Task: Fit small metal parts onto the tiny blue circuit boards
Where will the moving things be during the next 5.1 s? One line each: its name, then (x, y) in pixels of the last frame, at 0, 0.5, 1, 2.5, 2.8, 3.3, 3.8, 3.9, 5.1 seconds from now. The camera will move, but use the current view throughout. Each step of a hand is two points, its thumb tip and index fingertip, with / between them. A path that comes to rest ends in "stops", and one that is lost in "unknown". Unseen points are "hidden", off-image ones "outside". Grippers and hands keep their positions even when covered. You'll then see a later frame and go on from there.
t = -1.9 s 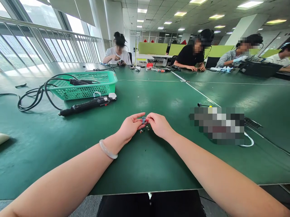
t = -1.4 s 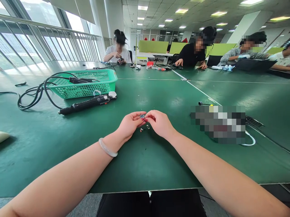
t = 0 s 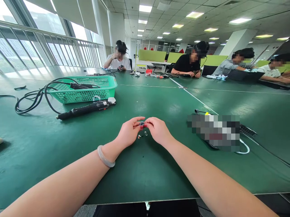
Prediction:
tiny blue circuit board: (142, 123) (139, 125) (136, 123) (139, 126) (139, 126) (139, 126) (141, 126) stops
left hand: (143, 127)/(145, 119) (143, 127)/(142, 122) (141, 124)/(141, 121) (140, 128)/(141, 121) (140, 130)/(142, 123) (141, 130)/(142, 123) (144, 129)/(145, 124) (145, 129)/(146, 125) (145, 126)/(146, 127)
right hand: (147, 123)/(144, 127) (144, 125)/(143, 127) (147, 123)/(147, 126) (150, 130)/(150, 134) (149, 131)/(149, 134) (145, 134)/(144, 138) (147, 127)/(145, 131) stops

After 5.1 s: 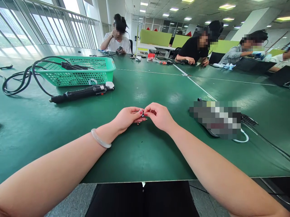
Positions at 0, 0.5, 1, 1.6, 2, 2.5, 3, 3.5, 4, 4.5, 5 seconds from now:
tiny blue circuit board: (142, 113) (143, 114) (143, 115) (143, 115) (143, 115) (143, 115) (142, 113) (137, 108) (140, 111) (136, 108) (137, 109)
left hand: (145, 111)/(146, 113) (145, 112)/(145, 114) (144, 112)/(145, 114) (143, 111)/(143, 113) (142, 111)/(141, 113) (144, 111)/(139, 112) (142, 111)/(140, 111) (136, 108)/(136, 106) (144, 114)/(141, 109) (138, 110)/(135, 105) (139, 111)/(136, 107)
right hand: (146, 113)/(145, 116) (148, 112)/(144, 116) (147, 113)/(144, 116) (147, 114)/(146, 116) (146, 113)/(145, 117) (146, 113)/(146, 119) (146, 114)/(145, 113) (142, 119)/(141, 123) (144, 110)/(141, 111) (139, 121)/(139, 120) (140, 122)/(139, 124)

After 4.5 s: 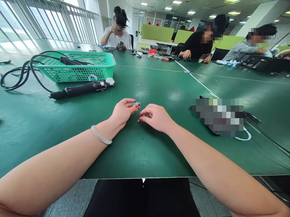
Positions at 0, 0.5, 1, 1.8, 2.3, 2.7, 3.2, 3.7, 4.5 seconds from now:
tiny blue circuit board: (136, 104) (138, 105) (142, 109) (142, 109) (139, 107) (142, 109) (143, 111) stops
small copper-colored metal part: (138, 121) (139, 119) (146, 108) hidden hidden hidden hidden hidden hidden
left hand: (139, 107)/(135, 102) (140, 108)/(136, 103) (144, 113)/(141, 107) (145, 112)/(141, 108) (142, 107)/(138, 105) (145, 111)/(141, 108) (147, 110)/(144, 110) (143, 108)/(141, 107) (145, 115)/(142, 109)
right hand: (140, 117)/(140, 116) (140, 119)/(140, 121) (149, 109)/(147, 110) (149, 104)/(147, 107) (142, 118)/(142, 120) (148, 109)/(147, 111) (147, 110)/(146, 112) (148, 108)/(148, 111) (151, 107)/(149, 111)

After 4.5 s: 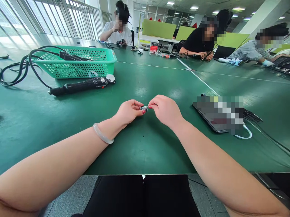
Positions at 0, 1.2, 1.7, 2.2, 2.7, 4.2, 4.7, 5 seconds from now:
right hand: (152, 104)/(150, 108) (150, 107)/(148, 110) (150, 107)/(148, 111) (150, 107)/(147, 111) (150, 107)/(146, 111) (151, 105)/(148, 110) (147, 110)/(146, 110) (147, 110)/(146, 109)

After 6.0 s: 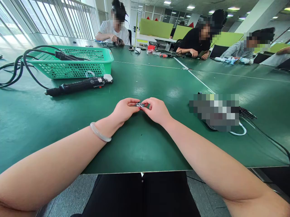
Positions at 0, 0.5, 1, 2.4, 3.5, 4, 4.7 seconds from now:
tiny blue circuit board: (140, 105) (140, 106) hidden hidden (133, 98) (128, 96) (137, 101)
left hand: (142, 109)/(141, 102) (140, 104)/(141, 102) (116, 104)/(112, 102) (122, 103)/(121, 101) (135, 99)/(137, 95) (129, 98)/(133, 94) (139, 103)/(142, 100)

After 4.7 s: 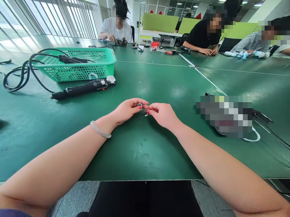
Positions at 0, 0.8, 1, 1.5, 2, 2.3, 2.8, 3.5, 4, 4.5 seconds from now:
tiny blue circuit board: (140, 105) (144, 109) (144, 108) (143, 110) (139, 108) (137, 108) (143, 111) (142, 110) (136, 106) (138, 107)
small copper-colored metal part: (146, 122) (146, 122) (146, 122) (146, 122) (146, 122) (145, 118) (147, 113) hidden hidden hidden
left hand: (142, 107)/(146, 104) (148, 115)/(151, 104) (147, 113)/(150, 104) (144, 115)/(150, 105) (141, 112)/(144, 105) (139, 111)/(143, 104) (146, 115)/(149, 110) (143, 112)/(147, 108) (138, 107)/(140, 102) (139, 110)/(143, 104)
right hand: (147, 111)/(145, 113) (147, 107)/(145, 109) (146, 107)/(146, 110) (146, 105)/(148, 111) (147, 120)/(147, 118) (148, 121)/(147, 124) (148, 114)/(149, 116) (152, 108)/(150, 111) (151, 112)/(148, 111) (149, 112)/(148, 116)

